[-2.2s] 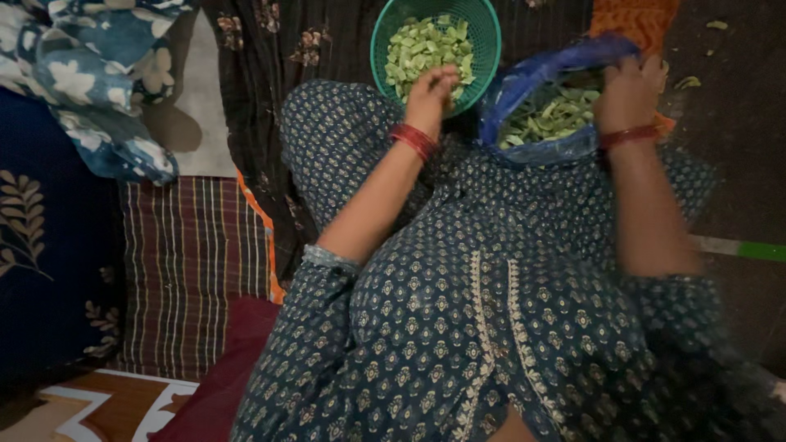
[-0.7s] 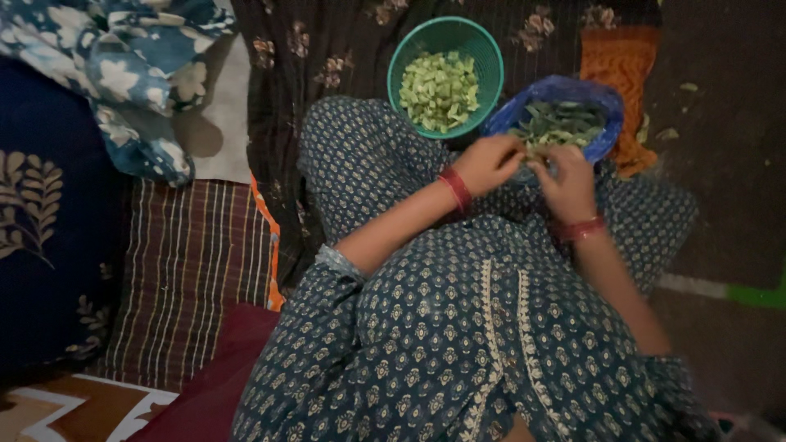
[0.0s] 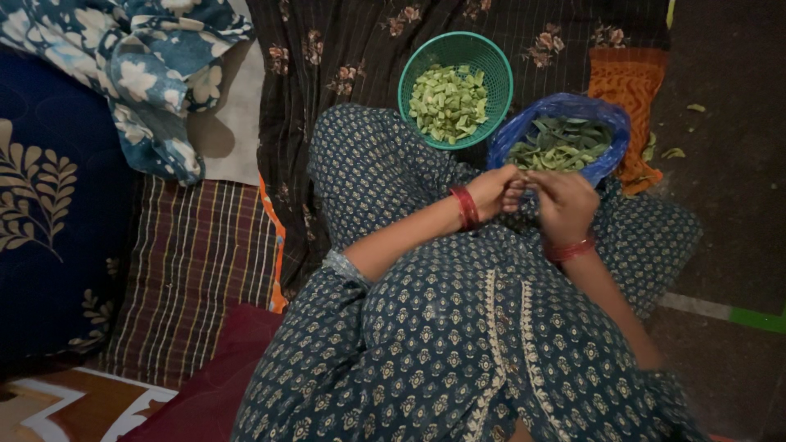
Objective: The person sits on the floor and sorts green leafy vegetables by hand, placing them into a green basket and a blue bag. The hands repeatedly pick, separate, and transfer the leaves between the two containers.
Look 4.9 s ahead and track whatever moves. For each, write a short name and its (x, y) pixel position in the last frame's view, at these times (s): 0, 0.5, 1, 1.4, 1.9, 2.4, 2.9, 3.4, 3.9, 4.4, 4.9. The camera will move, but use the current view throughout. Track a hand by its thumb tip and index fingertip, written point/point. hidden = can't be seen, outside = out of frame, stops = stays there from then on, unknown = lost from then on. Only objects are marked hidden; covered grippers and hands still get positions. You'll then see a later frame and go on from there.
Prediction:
green bean pod: (522, 179) (629, 162) (541, 178) (527, 176) (519, 183) (579, 173) (557, 176) (538, 178) (515, 183) (515, 191) (515, 184)
left hand: (522, 172)/(512, 185) (498, 148)/(496, 168) (523, 175)/(530, 187) (515, 181)/(517, 176) (516, 184)/(515, 180) (484, 129)/(481, 129) (671, 189)/(732, 123) (527, 186)/(526, 186) (515, 191)/(514, 190) (512, 191)/(508, 200) (510, 176)/(503, 195)
right hand: (538, 180)/(533, 172) (625, 160)/(632, 152) (560, 168)/(565, 158) (535, 179)/(541, 168) (524, 189)/(525, 183) (592, 169)/(590, 165) (559, 177)/(555, 169) (552, 175)/(549, 169) (520, 189)/(519, 183) (521, 193)/(520, 187) (532, 193)/(524, 183)

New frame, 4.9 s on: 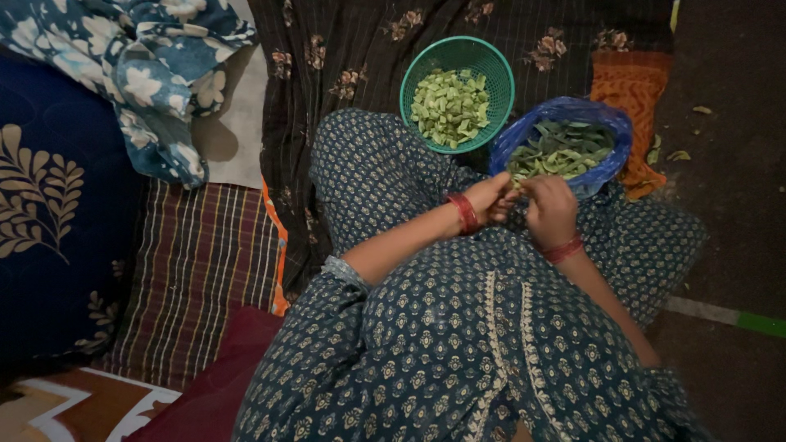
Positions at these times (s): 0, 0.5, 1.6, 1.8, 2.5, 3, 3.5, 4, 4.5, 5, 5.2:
green bean pod: (516, 184) (567, 156) (556, 172) (556, 172) (547, 178) (540, 180) (540, 173) (593, 163) (774, 168) (635, 156) (610, 154)
left hand: (511, 176)/(505, 196) (499, 154)/(511, 164) (526, 186)/(540, 167) (529, 186)/(542, 166) (518, 176)/(533, 163) (508, 166)/(530, 162) (511, 162)/(524, 162) (576, 150)/(582, 146) (752, 131)/(754, 130) (631, 146)/(624, 155) (607, 144)/(601, 148)
right hand: (533, 193)/(525, 183) (562, 165)/(566, 160) (574, 170)/(568, 163) (565, 173)/(562, 176) (546, 177)/(549, 174) (541, 179)/(548, 172) (542, 178)/(546, 170) (598, 170)/(605, 159) (757, 171)/(762, 165) (623, 158)/(621, 150) (599, 159)/(604, 144)

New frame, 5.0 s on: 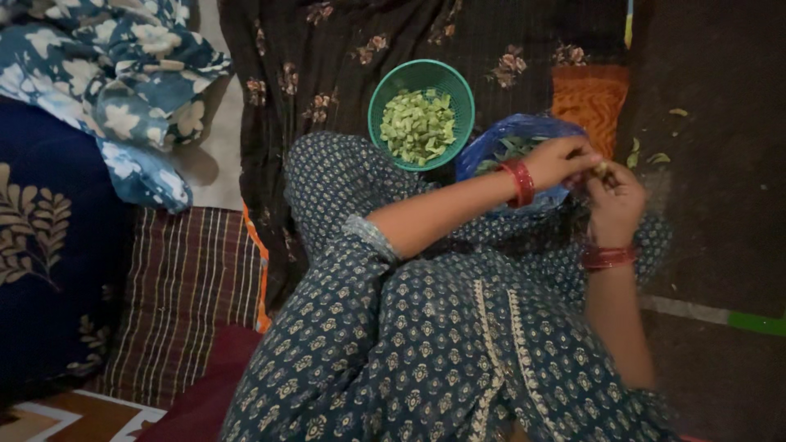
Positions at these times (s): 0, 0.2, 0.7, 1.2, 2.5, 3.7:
green bean pod: (602, 167) (580, 166) (561, 171) (552, 174) (529, 183) hidden
left hand: (598, 158)/(593, 167) (576, 157)/(572, 161) (558, 165)/(559, 172) (545, 166)/(550, 171) (515, 155)/(521, 161) (409, 114)/(417, 106)
right hand: (591, 170)/(588, 162) (569, 171)/(572, 157) (564, 175)/(562, 157) (556, 177)/(556, 162) (550, 175)/(538, 168) (596, 148)/(592, 135)

